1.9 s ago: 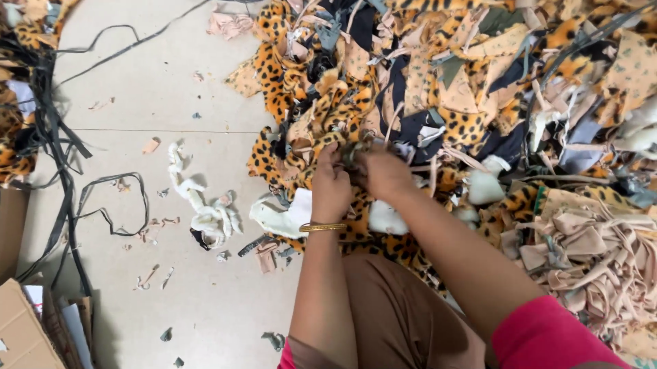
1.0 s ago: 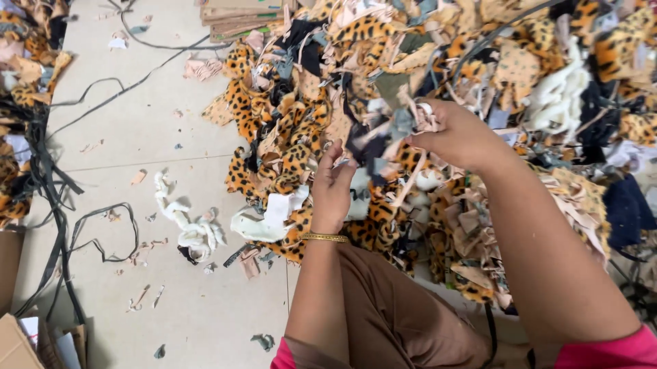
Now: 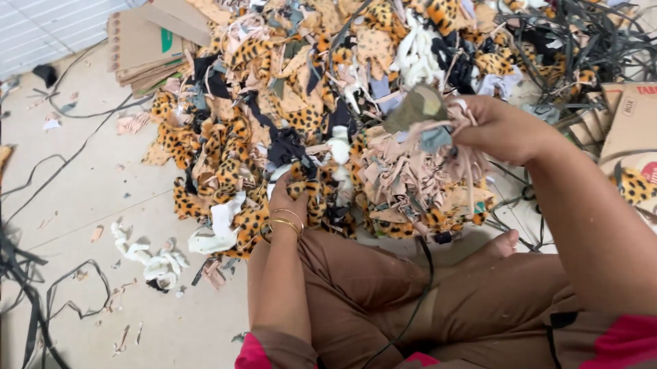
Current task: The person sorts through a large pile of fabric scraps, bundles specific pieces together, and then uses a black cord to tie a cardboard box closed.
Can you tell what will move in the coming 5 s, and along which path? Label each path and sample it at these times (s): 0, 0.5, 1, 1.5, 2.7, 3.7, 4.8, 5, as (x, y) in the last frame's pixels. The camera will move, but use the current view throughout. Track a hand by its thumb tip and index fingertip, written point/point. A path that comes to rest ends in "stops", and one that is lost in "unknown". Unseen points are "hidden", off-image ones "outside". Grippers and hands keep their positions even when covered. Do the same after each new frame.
bunch of pink and olive fabric scraps: (435, 128) (441, 145) (442, 150) (432, 144) stops
left hand: (303, 189)/(289, 172) (312, 197)/(299, 179) (312, 198)/(300, 182) (311, 197)/(300, 181) (396, 168)/(400, 166) (472, 177)/(435, 137) (458, 170)/(439, 137) (451, 170)/(434, 134)
right hand: (446, 139)/(438, 146) (443, 172)/(455, 148) (456, 183)/(457, 175) (464, 212)/(466, 128) (482, 208)/(498, 202) (489, 175)/(484, 164) (469, 136)/(470, 122) (461, 152)/(458, 140)

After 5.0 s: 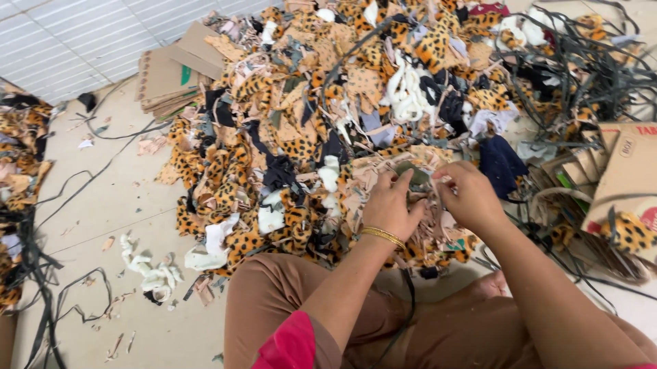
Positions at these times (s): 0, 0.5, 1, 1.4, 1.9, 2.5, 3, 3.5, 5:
dark navy fabric scrap: (278, 171) (278, 171) (280, 176) (293, 179) hidden hidden hidden hidden hidden
clump of leopard-print and tan scraps: hidden hidden hidden (287, 124) (278, 168) (283, 176) (264, 176) (264, 176) (284, 185)
left hand: (424, 207)/(410, 171) (304, 166)/(291, 150) (303, 180)/(293, 172) (315, 192)/(311, 186) (246, 161)/(250, 166) (221, 168)/(227, 182) (260, 175)/(241, 170) (248, 168)/(240, 179) (267, 169)/(265, 164)
right hand: (440, 189)/(436, 177) (412, 189)/(408, 181) (307, 161)/(301, 148) (298, 161)/(287, 145) (275, 167)/(275, 169) (280, 169)/(278, 168) (267, 121)/(255, 116) (275, 162)/(276, 157) (278, 201)/(280, 195)

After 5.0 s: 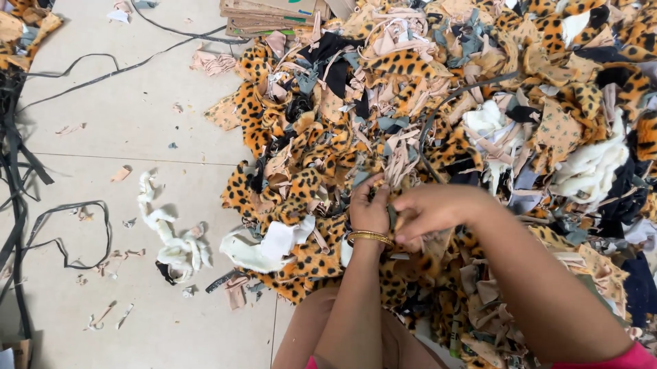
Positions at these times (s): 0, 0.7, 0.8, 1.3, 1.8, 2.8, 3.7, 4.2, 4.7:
narrow leopard-print fabric strip: hidden hidden hidden hidden hidden (465, 229) outside (618, 284) (592, 270)
olive green square scrap: hidden (388, 243) (425, 260) hidden hidden hidden (370, 221) stops
clump of leopard-print and tan scraps: (431, 241) (431, 218) (450, 218) (430, 217) (402, 199) (389, 206) hidden hidden hidden
left hand: (388, 187)/(383, 176) (358, 170)/(357, 165) (358, 167)/(358, 161) (420, 192)/(390, 169) (394, 210)/(373, 180) (383, 230)/(392, 230) (557, 335)/(532, 331) (555, 257)/(536, 240) (520, 245)/(511, 237)
right hand: (402, 248)/(392, 229) (430, 174)/(421, 167) (445, 172)/(435, 164) (442, 244)/(460, 197) (363, 258)/(390, 217) (475, 216)/(480, 210) outside outside (627, 279)/(637, 272)

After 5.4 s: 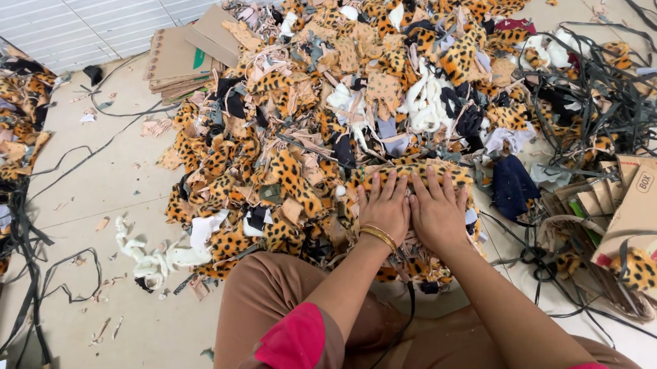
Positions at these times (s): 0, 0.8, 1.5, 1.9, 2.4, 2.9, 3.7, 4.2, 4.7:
leopard-print fabric piece: (296, 180) (296, 180) (287, 174) (394, 202) (441, 202) (442, 192) (410, 209) stops
olive green square scrap: (270, 193) (270, 193) (270, 193) (270, 193) (270, 193) (270, 193) (270, 193) (270, 193) (297, 200)
left hand: (406, 199)/(404, 176) (407, 201)/(405, 177) (301, 189)/(295, 195) (388, 201)/(391, 165) (412, 202)/(404, 180) (401, 188)/(397, 176) (419, 204)/(418, 184) (377, 184)/(371, 162) (298, 213)/(289, 208)
right hand: (413, 196)/(414, 174) (410, 197)/(413, 176) (406, 193)/(409, 180) (459, 163)/(407, 178) (459, 196)/(457, 171) (461, 200)/(474, 171) (421, 197)/(424, 180) (424, 189)/(429, 173) (424, 188)/(425, 179)

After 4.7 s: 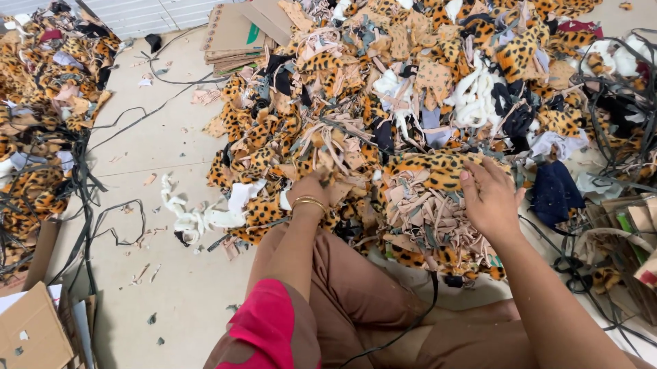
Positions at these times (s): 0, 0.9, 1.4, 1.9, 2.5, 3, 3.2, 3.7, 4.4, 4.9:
long leopard-print fabric piece: (313, 172) (436, 203) (439, 198) (453, 170) (455, 182) (464, 179) (444, 173) stops
wide leopard-print fabric piece: hidden hidden hidden hidden hidden hidden hidden hidden (307, 168) (302, 146)
olive green square scrap: (336, 172) (414, 189) (331, 185) stops
left hand: (332, 186)/(323, 181) (409, 182)/(432, 176) (431, 189)/(423, 152) (410, 168)/(402, 169) (402, 170)/(397, 163) (431, 165)/(436, 158) (449, 178)/(449, 161) (446, 189)/(448, 169) (311, 170)/(306, 183) (280, 144)/(276, 150)
right hand: (465, 170)/(466, 162) (440, 189)/(437, 194) (434, 193)/(431, 189) (487, 182)/(490, 170) (499, 209)/(497, 200) (478, 181)/(484, 172) (458, 174)/(464, 157) (453, 184)/(458, 168) (460, 169)/(468, 156) (477, 163)/(478, 151)

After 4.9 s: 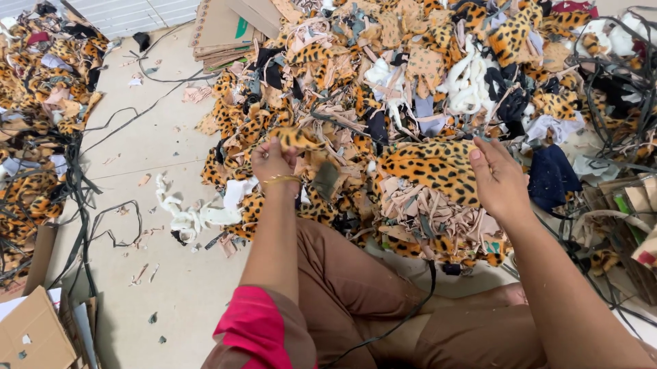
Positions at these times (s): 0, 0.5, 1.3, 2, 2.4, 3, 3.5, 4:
wide leopard-print fabric piece: (295, 140) (351, 160) (415, 180) (445, 185) (442, 212) (438, 212) (440, 214) (447, 221)
left hand: (272, 139)/(269, 145) (330, 130)/(345, 124) (365, 166)/(359, 171) (410, 185)/(403, 180) (409, 191)/(398, 173) (384, 187)/(379, 165) (391, 190)/(385, 174) (434, 198)/(436, 181)
right hand: (473, 151)/(474, 139) (442, 161)/(421, 156) (419, 187)/(414, 175) (480, 194)/(480, 160) (474, 233)/(476, 198) (485, 231)/(485, 205) (488, 232)/(487, 208) (462, 230)/(461, 216)

